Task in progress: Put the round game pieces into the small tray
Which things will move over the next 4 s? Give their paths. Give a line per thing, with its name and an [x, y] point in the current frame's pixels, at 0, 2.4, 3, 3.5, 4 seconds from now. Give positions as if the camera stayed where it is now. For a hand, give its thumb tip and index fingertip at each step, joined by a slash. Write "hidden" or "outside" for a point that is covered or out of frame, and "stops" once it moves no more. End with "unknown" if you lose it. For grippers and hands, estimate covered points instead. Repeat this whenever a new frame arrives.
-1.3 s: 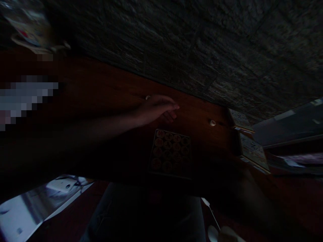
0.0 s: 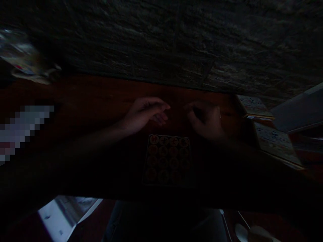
left hand: [169, 106]/[170, 109] [152, 99]/[141, 105] [153, 100]/[143, 106] [141, 90]/[139, 95] [144, 99]/[142, 102]
right hand: [187, 109]/[184, 113] [191, 118]/[193, 118] [187, 114]/[186, 115] [185, 115]/[187, 113] [186, 112]/[184, 112]

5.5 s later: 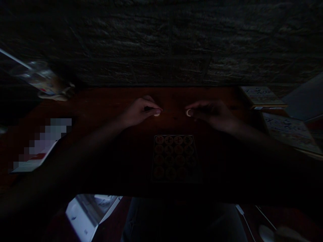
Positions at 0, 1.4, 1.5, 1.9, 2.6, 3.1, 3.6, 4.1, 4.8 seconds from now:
small round pale game piece: [190, 113] [177, 113] [176, 114] [176, 114] [177, 115] [176, 115] [175, 114] [179, 114] [175, 111]
left hand: [161, 112]/[162, 113] [177, 120]/[180, 111] [178, 121]/[180, 112] [181, 119]/[179, 113] [180, 118]/[181, 112] [182, 123]/[183, 116] [180, 113]/[180, 110] [181, 115]/[176, 114] [177, 118]/[173, 108]
right hand: [185, 114]/[184, 111] [173, 116]/[175, 116] [173, 117]/[175, 116] [174, 117]/[173, 116] [177, 113]/[175, 117] [172, 119]/[178, 120] [174, 120]/[175, 116] [174, 118]/[176, 117] [176, 116]/[175, 111]

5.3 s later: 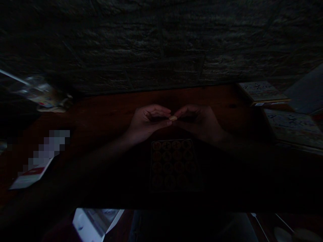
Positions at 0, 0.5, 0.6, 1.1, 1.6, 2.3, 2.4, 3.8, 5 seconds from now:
left hand: [174, 124]/[171, 114] [173, 120]/[171, 113] [172, 118]/[172, 113] [174, 121]/[175, 115] [174, 122]/[169, 118] [175, 120]/[173, 118] [176, 121]/[173, 118] [154, 105]/[157, 114] [157, 120]/[157, 115]
right hand: [172, 124]/[174, 118] [173, 120]/[173, 114] [173, 118]/[172, 113] [171, 122]/[172, 119] [171, 123]/[170, 116] [172, 126]/[169, 120] [173, 126]/[169, 122] [214, 184]/[190, 182] [178, 104]/[176, 106]

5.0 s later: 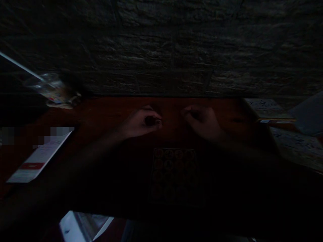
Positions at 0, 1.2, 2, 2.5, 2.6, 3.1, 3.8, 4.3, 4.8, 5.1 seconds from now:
left hand: [161, 126]/[162, 121] [174, 133]/[175, 123] [173, 123]/[173, 123] [174, 130]/[177, 118] [174, 128]/[175, 118] [171, 129]/[175, 122] [172, 127]/[174, 121] [173, 127]/[174, 119] [170, 122]/[172, 120] [171, 128]/[173, 120]
right hand: [184, 113]/[181, 115] [168, 127]/[170, 130] [167, 129]/[170, 128] [169, 122]/[173, 127] [169, 121]/[171, 128] [167, 128]/[166, 131] [168, 128]/[170, 123] [167, 123]/[169, 122] stops

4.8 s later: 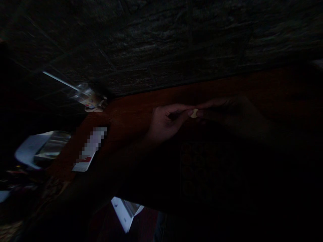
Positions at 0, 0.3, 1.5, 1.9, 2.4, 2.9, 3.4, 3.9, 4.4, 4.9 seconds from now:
left hand: [195, 112]/[196, 110] [196, 119]/[197, 110] [196, 111]/[195, 117] [198, 118]/[195, 124] [189, 104]/[190, 117] [188, 106]/[192, 117] [188, 107]/[192, 118] [188, 106]/[192, 118] [187, 106]/[191, 118] [180, 105]/[170, 117]
right hand: [193, 114]/[193, 113] [194, 113]/[192, 111] [194, 117]/[191, 111] [193, 125]/[189, 118] [195, 110]/[197, 111] [250, 172]/[232, 158] [283, 215]/[242, 197] [274, 225]/[244, 225] [230, 104]/[229, 111] [207, 106]/[213, 117]

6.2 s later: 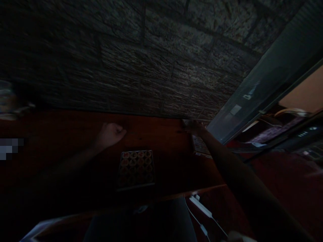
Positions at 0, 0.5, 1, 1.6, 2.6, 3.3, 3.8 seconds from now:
square printed box lid: [201, 146] [203, 146] [187, 154] [165, 150] [128, 165] [131, 169] [133, 169]
left hand: [125, 130]/[116, 137] [125, 130]/[117, 137] [125, 130]/[116, 136] [128, 127]/[119, 135] [122, 166]/[124, 148] [123, 175]/[124, 149] [124, 175]/[124, 149]
right hand: [183, 129]/[189, 122] [189, 138]/[193, 132] [187, 173]/[179, 139] [169, 166]/[164, 136] [132, 189]/[127, 147] [143, 187]/[133, 152] [141, 195]/[131, 150]

